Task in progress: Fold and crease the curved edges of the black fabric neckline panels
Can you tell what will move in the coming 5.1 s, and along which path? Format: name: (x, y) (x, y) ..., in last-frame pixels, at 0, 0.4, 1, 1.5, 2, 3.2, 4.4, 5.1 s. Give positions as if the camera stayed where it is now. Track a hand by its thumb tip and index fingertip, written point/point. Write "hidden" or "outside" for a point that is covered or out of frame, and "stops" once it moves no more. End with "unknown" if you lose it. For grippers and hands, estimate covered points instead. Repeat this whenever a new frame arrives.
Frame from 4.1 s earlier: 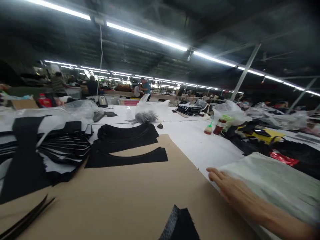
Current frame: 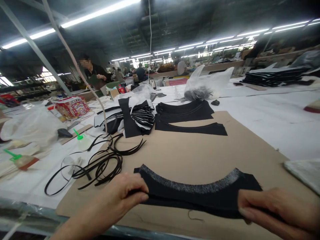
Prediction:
narrow black fabric strip: (193, 204) outside (315, 226) (178, 192) (169, 182) (170, 183) (169, 184) (204, 191)
left hand: (149, 193)/(148, 199) (160, 230)/(159, 238) outside (151, 176)/(149, 180) (144, 166)/(143, 169) (143, 169)/(143, 171) (141, 168)/(143, 171) (162, 191)/(170, 182)

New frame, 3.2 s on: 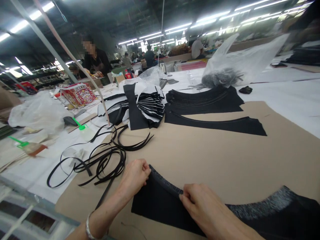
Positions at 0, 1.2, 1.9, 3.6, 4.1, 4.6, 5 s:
narrow black fabric strip: (182, 195) (182, 197) (239, 223) (215, 208) (219, 211) (229, 210) (228, 212)
left hand: (148, 171)/(148, 174) (146, 170)/(148, 174) (173, 210)/(184, 198) (216, 235)/(221, 215) (215, 223)/(226, 218) (256, 237)/(257, 224) outside/(272, 230)
right hand: (185, 194)/(188, 208) (186, 193)/(188, 204) (188, 194)/(193, 204) (264, 219)/(272, 222) (274, 218)/(282, 223) unknown

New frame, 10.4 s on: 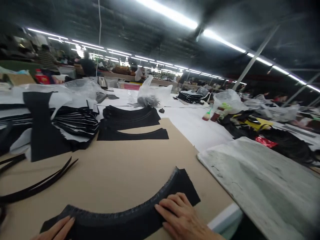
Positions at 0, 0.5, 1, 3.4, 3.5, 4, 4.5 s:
black neckline panel with grey curved edge: (131, 222) (131, 222) (131, 222) (138, 219) (139, 217) (143, 219) (146, 233)
narrow black fabric strip: (130, 215) (130, 215) (130, 215) (241, 188) (244, 205) (228, 205) (235, 191)
right hand: (163, 221)/(154, 208) (157, 224)/(148, 225) (79, 223)/(66, 229) (210, 185)/(201, 177) (200, 190)/(193, 179) (192, 175)/(189, 167) (202, 195)/(196, 187)

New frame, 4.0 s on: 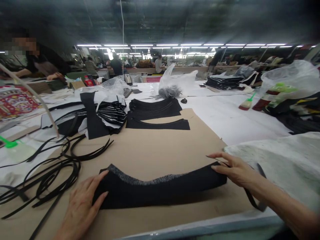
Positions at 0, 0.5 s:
black neckline panel with grey curved edge: (160, 191) (163, 202)
narrow black fabric strip: (260, 205) (276, 195)
left hand: (104, 189)/(106, 173) (113, 220)/(119, 204)
right hand: (211, 166)/(210, 158) (224, 188)/(218, 180)

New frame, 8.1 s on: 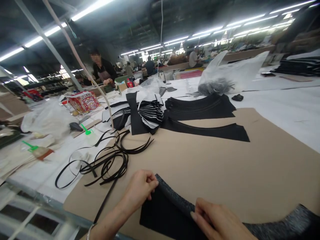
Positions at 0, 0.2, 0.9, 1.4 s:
narrow black fabric strip: (193, 213) (190, 208) stops
right hand: (196, 208)/(199, 225) (194, 205)/(196, 220) (193, 202)/(197, 219) (194, 205)/(195, 218)

